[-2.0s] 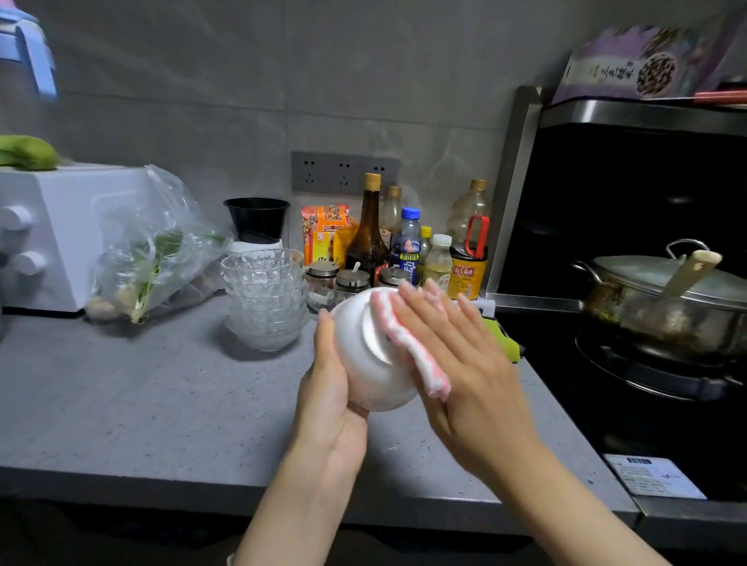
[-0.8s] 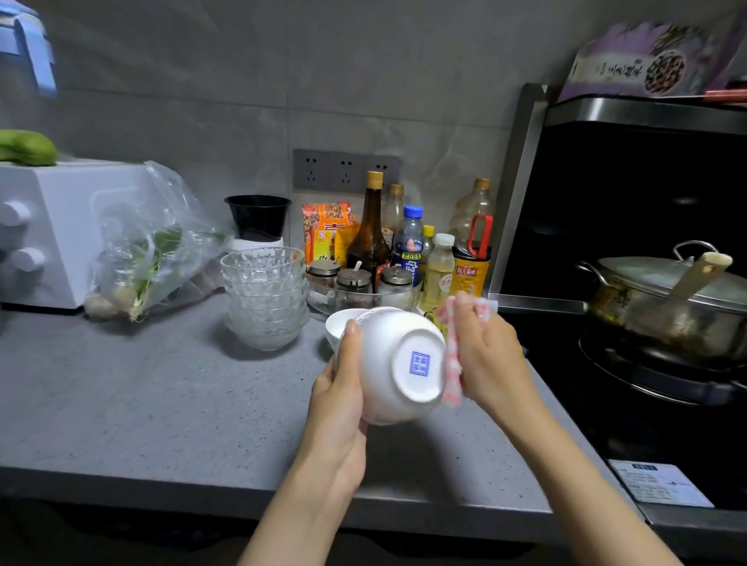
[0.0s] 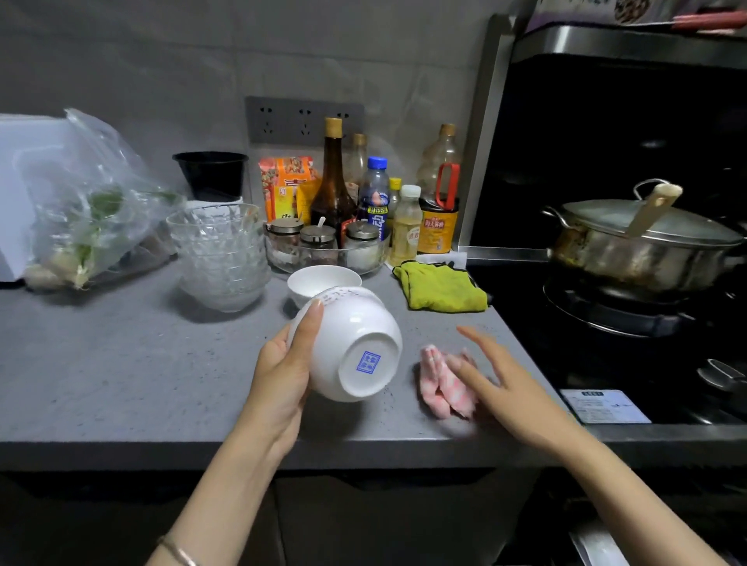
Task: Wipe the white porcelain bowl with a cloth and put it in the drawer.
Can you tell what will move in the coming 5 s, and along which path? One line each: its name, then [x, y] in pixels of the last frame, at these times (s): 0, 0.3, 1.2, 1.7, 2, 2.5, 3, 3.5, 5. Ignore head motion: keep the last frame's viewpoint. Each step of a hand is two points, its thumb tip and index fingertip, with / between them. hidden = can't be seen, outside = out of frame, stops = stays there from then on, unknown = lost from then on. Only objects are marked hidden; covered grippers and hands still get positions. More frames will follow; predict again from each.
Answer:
white porcelain bowl with floral rim: [348, 344] [549, 401] outside outside [719, 552] [699, 563] [705, 561] outside hidden
pink and white striped cloth: [446, 382] [446, 382] hidden hidden hidden hidden hidden hidden [412, 334]
left hand: [321, 304]/[344, 307] [542, 358]/[549, 358] outside outside/[708, 541] outside/[691, 554] outside/[691, 551] outside/[713, 535] outside [408, 299]/[412, 296]
right hand: [452, 360]/[450, 322] [637, 389]/[563, 351] outside outside [731, 530]/[723, 532] [692, 536]/[697, 538] [718, 531]/[706, 543] outside [439, 316]/[432, 318]

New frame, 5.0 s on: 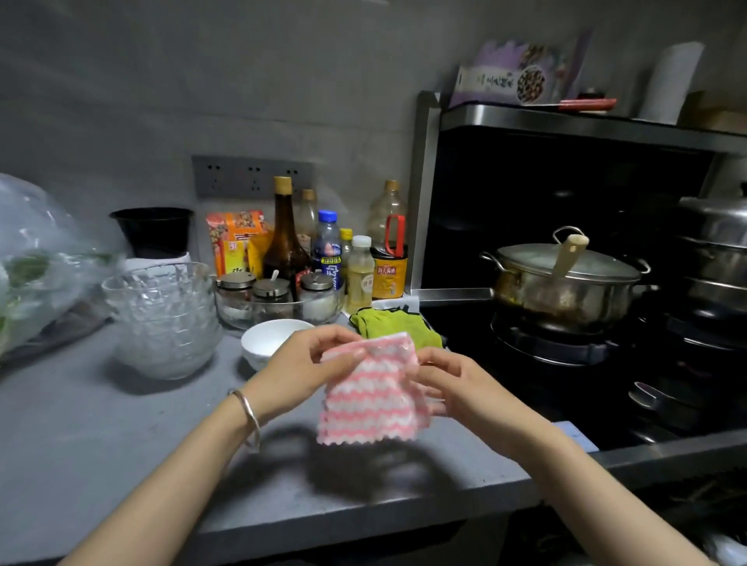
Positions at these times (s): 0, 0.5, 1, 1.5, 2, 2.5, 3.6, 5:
white porcelain bowl with swirl pattern: [273, 343] [273, 343] [280, 337] [302, 339] [300, 363] [316, 339] [301, 360] [306, 366]
pink and white striped cloth: [372, 391] [323, 362] [355, 344] [337, 317] [317, 316] [349, 301] [331, 333] [334, 346]
left hand: [366, 353]/[369, 349] [289, 325]/[284, 310] [294, 352]/[279, 356] [294, 315]/[318, 315] [274, 280]/[319, 328] [274, 289]/[312, 346] [270, 294]/[285, 355] [290, 308]/[294, 364]
right hand: [397, 368]/[390, 369] [355, 311]/[306, 326] [352, 321]/[341, 324] [355, 283]/[321, 279] [299, 307]/[288, 287] [353, 276]/[323, 267] [338, 291]/[299, 318] [334, 299]/[334, 356]

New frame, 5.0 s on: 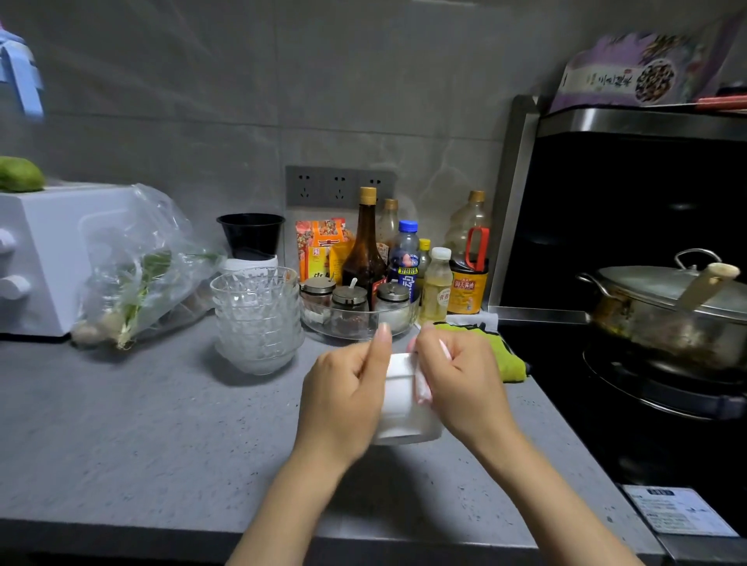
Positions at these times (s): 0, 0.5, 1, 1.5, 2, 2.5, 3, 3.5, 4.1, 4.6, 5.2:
white porcelain bowl with swirl pattern: [404, 398] [374, 389] [379, 393] [384, 398] [372, 425] [350, 429] [363, 428] [381, 441] [374, 414] [383, 417] [382, 413]
pink and white striped cloth: [423, 371] [397, 377] [365, 345] [444, 393] [397, 402] [369, 408] [425, 424] [404, 420] [408, 396] [447, 408] [427, 432]
left hand: [384, 329]/[381, 385] [336, 319]/[374, 374] [348, 323]/[376, 379] [326, 330]/[357, 373] [331, 352]/[359, 414] [300, 365]/[339, 416] [293, 362]/[326, 416] [366, 360]/[350, 433] [314, 355]/[351, 403] [313, 336]/[343, 409] [365, 399]/[385, 391]
right hand: [427, 323]/[421, 380] [405, 345]/[385, 304] [376, 351]/[360, 313] [436, 326]/[420, 380] [410, 364]/[372, 352] [377, 381]/[362, 342] [419, 356]/[393, 394] [409, 355]/[394, 421] [423, 349]/[389, 325] [444, 348]/[412, 364] [450, 372]/[407, 412]

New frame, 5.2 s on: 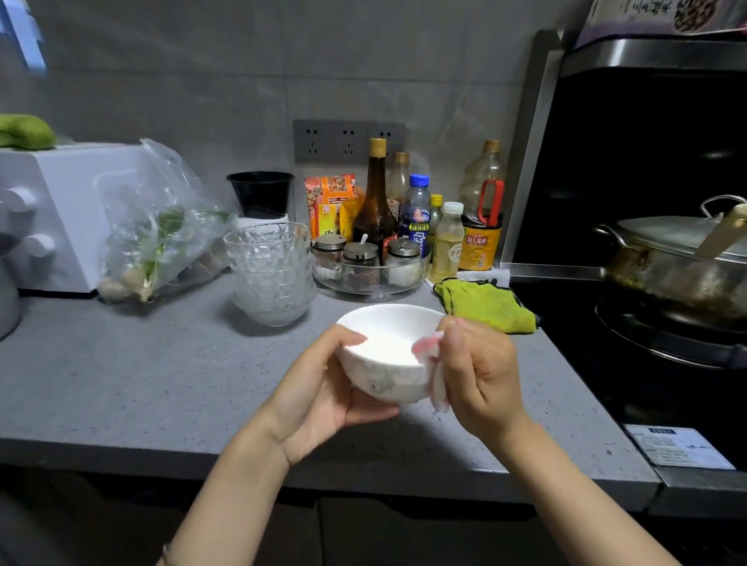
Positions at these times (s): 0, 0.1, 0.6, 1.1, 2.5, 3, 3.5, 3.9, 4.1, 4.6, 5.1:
white porcelain bowl with swirl pattern: [391, 351] [396, 355] [386, 327] [386, 353] [405, 344] [398, 359] [396, 363] [386, 364] [396, 344] [401, 364] [406, 396]
pink and white striped cloth: [434, 365] [448, 336] [375, 359] [409, 348] [401, 381] [409, 382] [408, 375] [401, 374] [413, 360] [418, 368] [422, 358]
left hand: [375, 336]/[395, 334] [376, 332]/[389, 330] [339, 308]/[353, 296] [350, 317]/[370, 310] [385, 349]/[373, 310] [387, 341]/[366, 293] [378, 335]/[379, 293] [365, 335]/[374, 316] [380, 347]/[374, 295] [378, 342]/[383, 310] [382, 342]/[408, 337]
right hand: [457, 307]/[415, 349] [470, 287]/[417, 320] [373, 419]/[360, 341] [450, 393]/[411, 347] [408, 404]/[378, 396] [425, 409]/[393, 397] [432, 400]/[407, 383] [437, 414]/[401, 392] [444, 384]/[410, 366] [449, 407]/[425, 387] [481, 399]/[427, 366]

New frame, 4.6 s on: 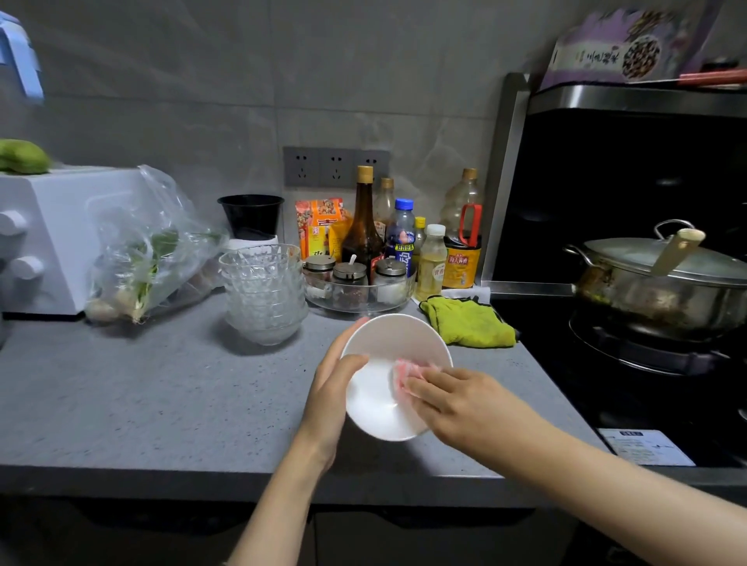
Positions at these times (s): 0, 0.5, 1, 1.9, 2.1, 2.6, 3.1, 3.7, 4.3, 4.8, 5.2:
white porcelain bowl with swirl pattern: [394, 376] [400, 406] [409, 391] [395, 370] [404, 380] [407, 383] [385, 362] [372, 349] [387, 350] [389, 360] [398, 376]
pink and white striped cloth: [410, 380] [413, 370] [382, 418] [392, 402] [385, 419] [467, 339] [443, 317] [409, 325] [451, 315] [464, 366] [492, 420]
left hand: [373, 356]/[377, 326] [377, 356]/[401, 350] [371, 341]/[399, 351] [357, 336]/[378, 332] [368, 346]/[387, 349] [369, 349]/[396, 342] [334, 308]/[379, 313] [322, 301]/[362, 308] [359, 307]/[391, 314] [360, 320]/[390, 326] [387, 334]/[397, 342]
right hand: [439, 416]/[417, 398] [469, 408]/[418, 378] [411, 469]/[361, 411] [374, 432]/[411, 395] [386, 425]/[358, 387] [417, 370]/[412, 332] [428, 311]/[404, 283] [410, 338]/[390, 298] [400, 350]/[381, 303] [457, 330]/[442, 298] [476, 411]/[479, 363]

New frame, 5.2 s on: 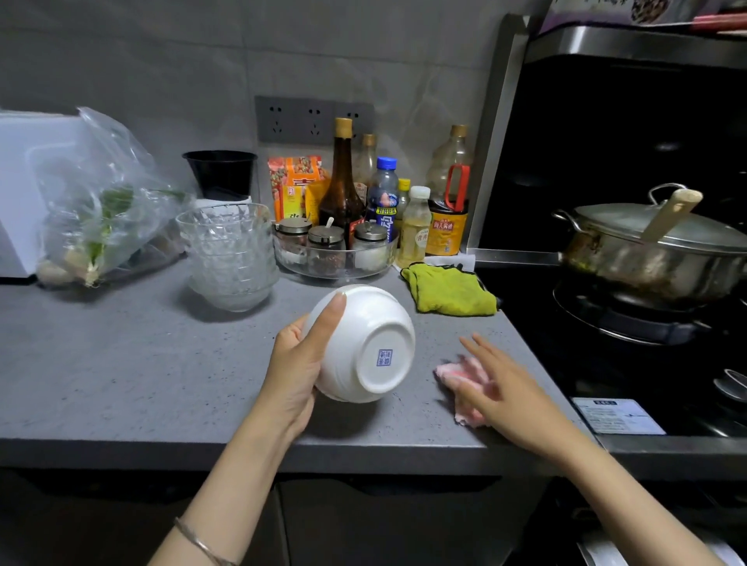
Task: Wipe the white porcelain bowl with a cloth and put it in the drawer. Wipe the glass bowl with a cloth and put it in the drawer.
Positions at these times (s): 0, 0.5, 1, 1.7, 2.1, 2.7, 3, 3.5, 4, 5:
white porcelain bowl with swirl pattern: [360, 344] [706, 486] outside outside outside outside outside outside hidden hidden
pink and white striped cloth: [466, 387] [466, 387] [466, 387] [466, 387] [466, 387] [466, 387] [466, 387] [466, 387] [465, 387] [296, 285]
left hand: [347, 299]/[363, 308] outside/[720, 474] outside outside outside outside outside [658, 492]/[658, 442] [432, 386]/[439, 347] [263, 227]/[262, 202]
right hand: [447, 381]/[454, 331] outside/[716, 460] outside outside [739, 541]/[734, 546] outside outside [703, 438]/[676, 389] [461, 414]/[466, 399] [283, 243]/[250, 260]

